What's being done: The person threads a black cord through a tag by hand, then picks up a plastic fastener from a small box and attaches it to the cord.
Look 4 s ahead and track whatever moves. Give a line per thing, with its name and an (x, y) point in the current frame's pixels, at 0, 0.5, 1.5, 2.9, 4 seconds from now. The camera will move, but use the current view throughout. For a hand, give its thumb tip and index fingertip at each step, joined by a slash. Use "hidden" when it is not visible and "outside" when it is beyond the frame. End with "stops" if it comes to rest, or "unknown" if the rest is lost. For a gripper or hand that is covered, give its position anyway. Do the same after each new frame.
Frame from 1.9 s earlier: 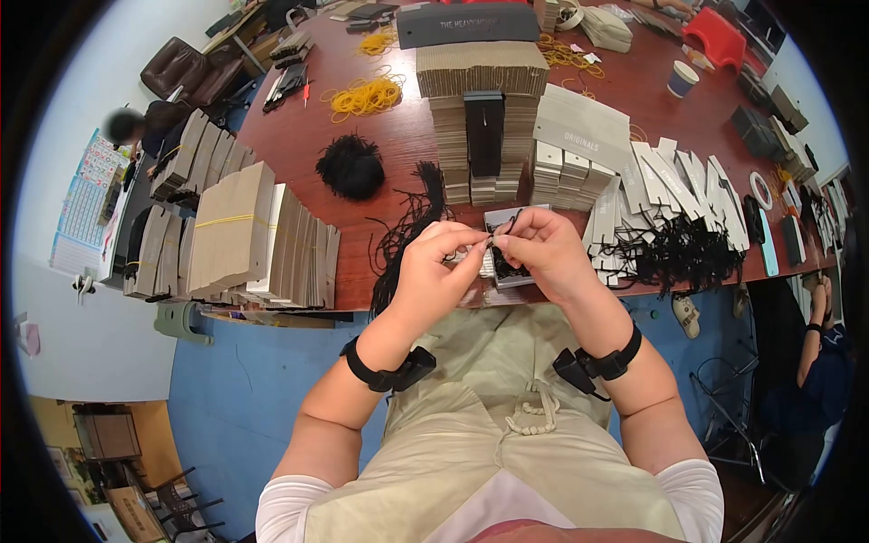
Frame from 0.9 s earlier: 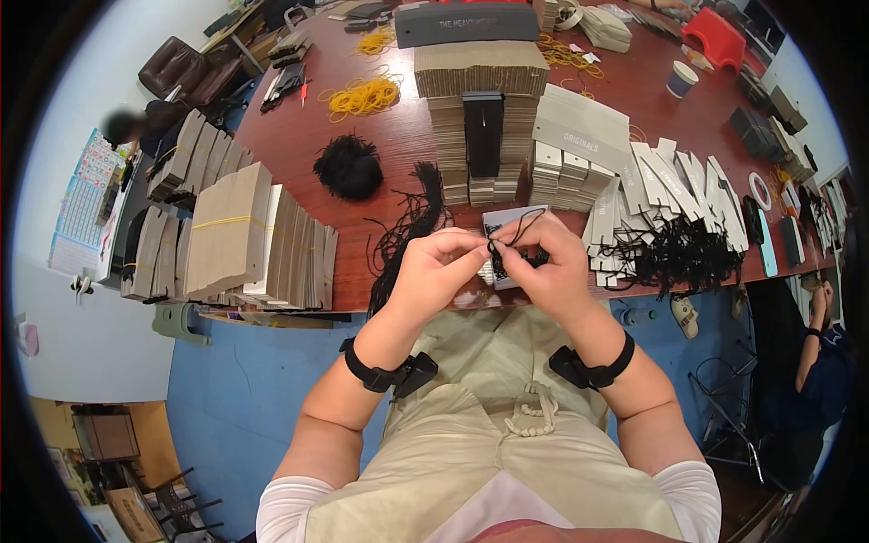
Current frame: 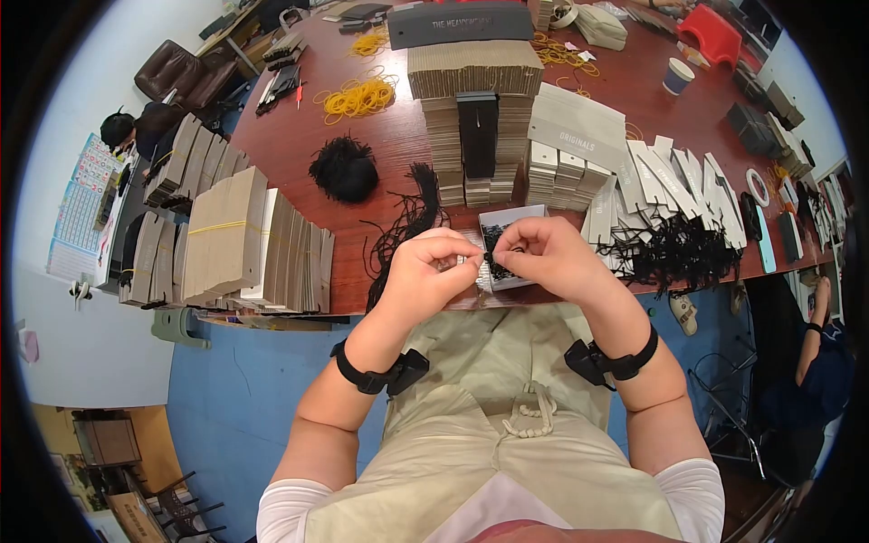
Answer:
black cord: (487, 254) (488, 253) (489, 260) (482, 249) (466, 147)
white paper tag: (577, 141) (577, 141) (577, 141) (576, 136) (477, 139)
left hand: (475, 265)/(477, 258) (472, 264)/(475, 262) (479, 260)/(485, 260) (477, 239)/(488, 262) (454, 170)/(468, 191)
right hand: (498, 256)/(499, 257) (499, 258)/(491, 242) (500, 257)/(499, 256) (580, 166)/(588, 136) (471, 151)/(506, 122)

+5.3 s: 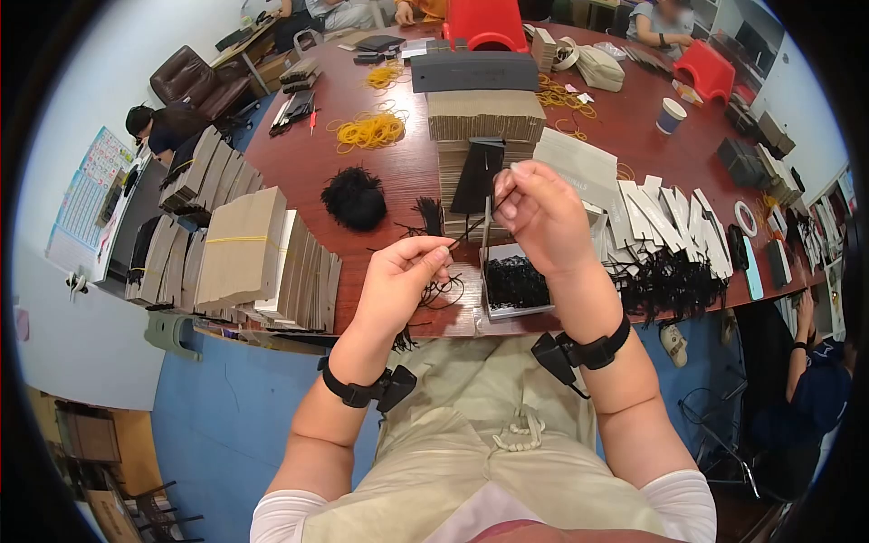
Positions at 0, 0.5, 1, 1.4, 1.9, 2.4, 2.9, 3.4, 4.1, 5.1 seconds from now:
black cord: (478, 224) (484, 217) (474, 244) (489, 272) (481, 303) (493, 290) (675, 264) hidden hidden hidden
white paper tag: (487, 233) (476, 248) (474, 282) (464, 292) (462, 309) (472, 293) (670, 217) hidden hidden hidden
black paper tag: (485, 236) (477, 250) (474, 284) hidden hidden hidden hidden hidden hidden hidden
left hand: (443, 250)/(450, 245) (447, 236)/(459, 222) (471, 295)/(470, 255) (479, 309)/(476, 269) (467, 321)/(475, 284) (472, 306)/(481, 250) (458, 294)/(452, 283) (461, 254)/(463, 253) (444, 271)/(442, 265) (461, 288)/(462, 282)
right hand: (524, 169)/(511, 176) (494, 221)/(475, 198) (478, 243)/(459, 231) (516, 240)/(503, 243) (492, 294)/(509, 300) (497, 289)/(501, 291) (685, 238)/(679, 244) (486, 276)/(479, 255) (486, 259)/(488, 245) (475, 277)/(467, 266)

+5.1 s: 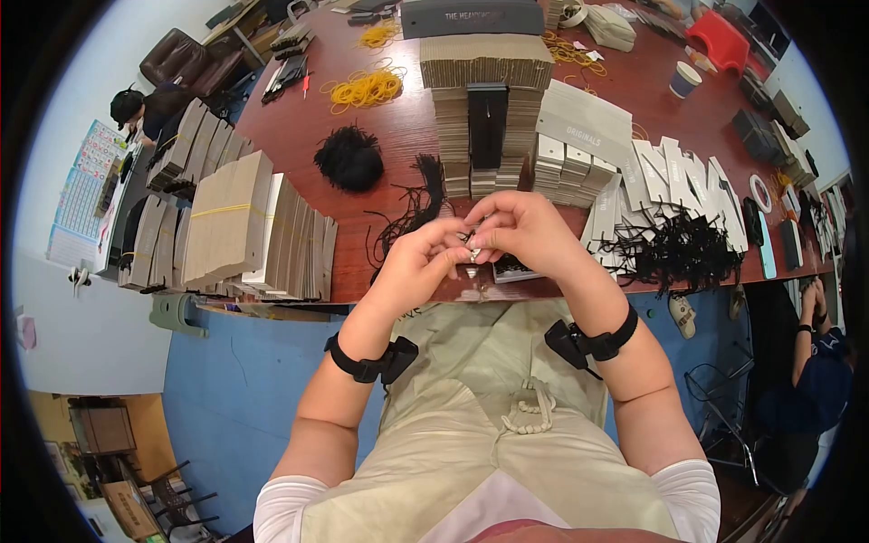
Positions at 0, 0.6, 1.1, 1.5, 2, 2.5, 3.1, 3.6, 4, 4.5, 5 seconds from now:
black cord: (466, 238) (446, 226) (458, 276) (473, 225) (495, 243) (482, 232) (468, 243) stops
left hand: (464, 250)/(464, 243) (397, 211)/(382, 223) (413, 190)/(431, 205) (433, 205)/(452, 217) (483, 264)/(491, 269) (464, 212)/(488, 216) (477, 236)/(479, 240) stops
right hand: (479, 238)/(470, 226) (495, 211)/(492, 212) (487, 319)/(475, 313) (503, 246)/(492, 251) (511, 213)/(495, 224) (492, 221)/(485, 220) (523, 253)/(529, 247) (520, 253)/(521, 246) (526, 238)/(527, 231) (519, 233)/(525, 237) (518, 225)/(520, 221)

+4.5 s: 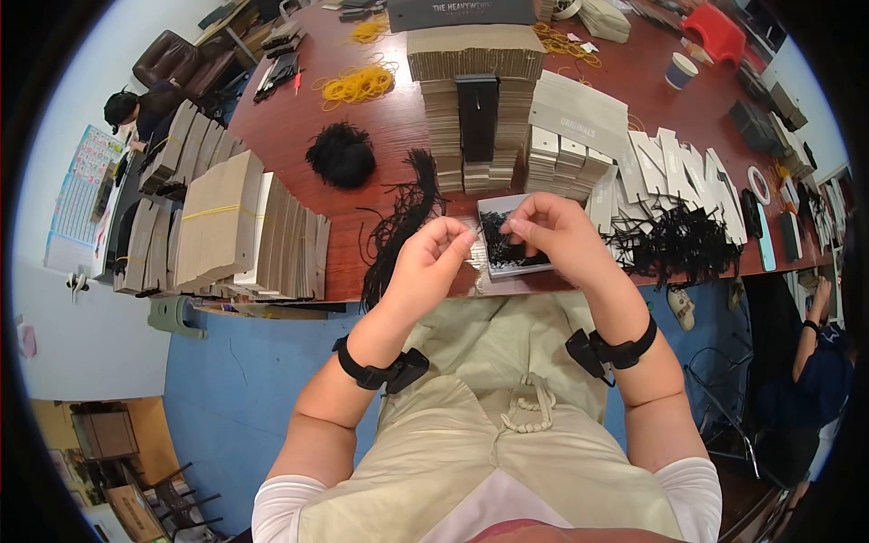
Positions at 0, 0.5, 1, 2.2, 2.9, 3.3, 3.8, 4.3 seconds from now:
black cord: (462, 242) (465, 243) (466, 248) (481, 227) (484, 250) (468, 261) (489, 222) (488, 230)
small black fastener: (506, 228) (507, 223) (506, 218) (486, 220) (484, 239) (480, 254) hidden hidden
left hand: (472, 234)/(472, 237) (472, 236)/(473, 238) (475, 244)/(475, 240) (473, 241)/(473, 238) (474, 251)/(476, 251) (447, 254)/(443, 251) (477, 240)/(476, 236) (469, 246)/(471, 236)
right hand: (512, 227)/(519, 231) (511, 219)/(513, 215) (509, 222)/(508, 208) (488, 226)/(479, 229) (492, 230)/(486, 231) (485, 254)/(485, 250) (487, 237)/(488, 236) (492, 235)/(502, 232)

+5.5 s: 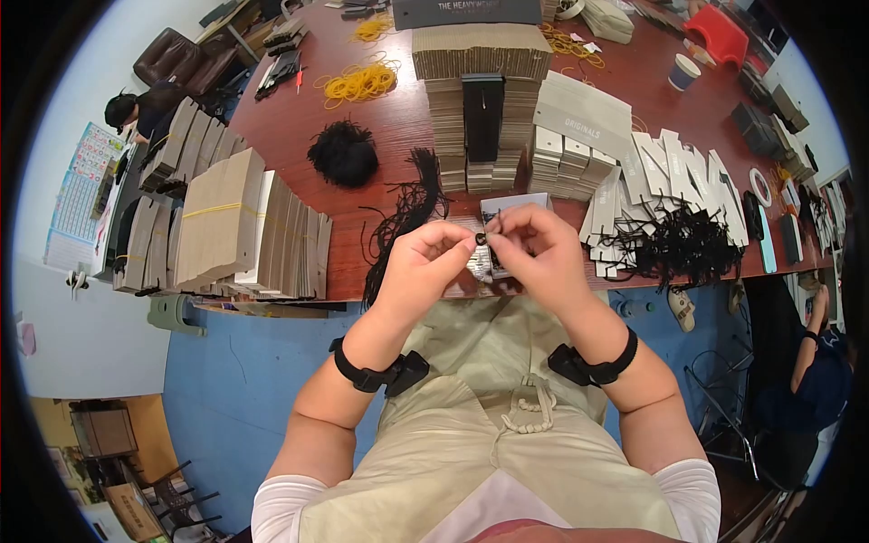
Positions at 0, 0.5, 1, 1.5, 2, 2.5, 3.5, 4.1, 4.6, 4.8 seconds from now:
black cord: (482, 238) (484, 250) (486, 251) (490, 259) (489, 257) (471, 253) (486, 119) (464, 142) (462, 155) (460, 161)
white paper tag: (581, 128) (581, 128) (581, 128) (581, 128) (581, 128) (593, 107) (489, 134) (488, 114) (492, 147) (494, 149)
black paper tag: (483, 121) (483, 121) (483, 121) (483, 121) (483, 121) (483, 121) (483, 121) (483, 121) (474, 159) (476, 163)
left hand: (471, 242)/(476, 239) (467, 252)/(469, 249) (471, 259)/(474, 260) (476, 268)/(471, 273) (486, 241)/(491, 264) (464, 223)/(475, 243) (437, 83)/(460, 108) (442, 176)/(449, 172) (467, 190)/(471, 169) (473, 203)/(474, 188)
right hand: (494, 239)/(503, 228) (500, 248)/(493, 240) (498, 253)/(494, 250) (506, 251)/(505, 245) (562, 154)/(570, 127) (610, 135)/(615, 131) (502, 153)/(507, 154) (482, 137)/(514, 118) (492, 161)/(505, 147) (494, 162)/(500, 149)

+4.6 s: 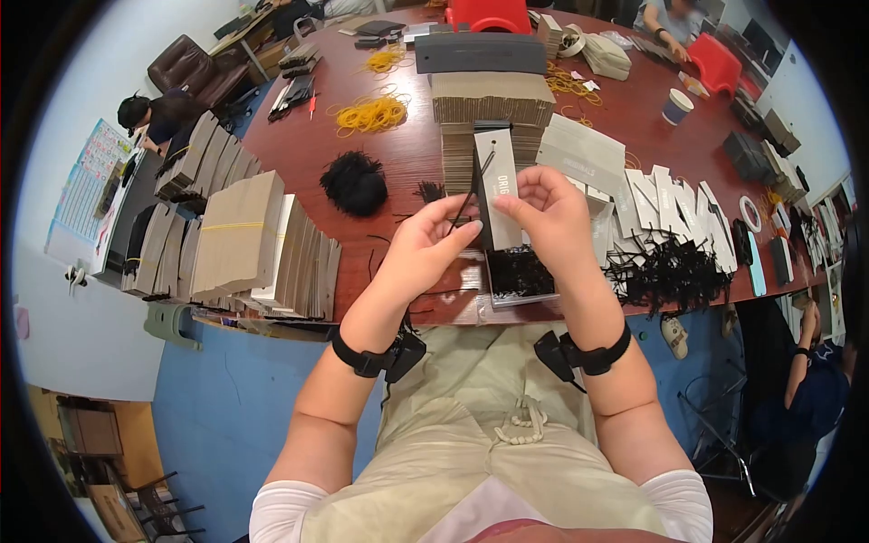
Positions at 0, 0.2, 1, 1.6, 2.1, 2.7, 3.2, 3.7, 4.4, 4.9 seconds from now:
black cord: (471, 193) (469, 198) (459, 198) (469, 211) (492, 210) (475, 237) (483, 255) (480, 273) (495, 276) (513, 280)
white paper tag: (500, 187) (501, 189) (496, 200) (486, 237) (477, 246) (470, 274) (467, 284) (462, 284) (474, 281) (489, 282)
black paper tag: (482, 197) (484, 200) (494, 205) (483, 240) (474, 246) (468, 274) hidden hidden hidden hidden
left hand: (475, 225)/(478, 206) (479, 237)/(480, 223) (449, 220)/(459, 217) (456, 236)/(466, 236) (435, 243)/(441, 229) (447, 236)/(445, 202) (479, 286)/(478, 247) (469, 300)/(470, 258) (481, 289)/(486, 251) (488, 295)/(499, 260)
right hand: (498, 199)/(509, 187) (500, 200)/(505, 188) (507, 217)/(521, 212) (487, 164)/(487, 176) (551, 173)/(533, 172) (480, 236)/(471, 219) (507, 230)/(500, 222) (498, 271)/(515, 282) (510, 275)/(531, 295) (537, 274)/(558, 296)

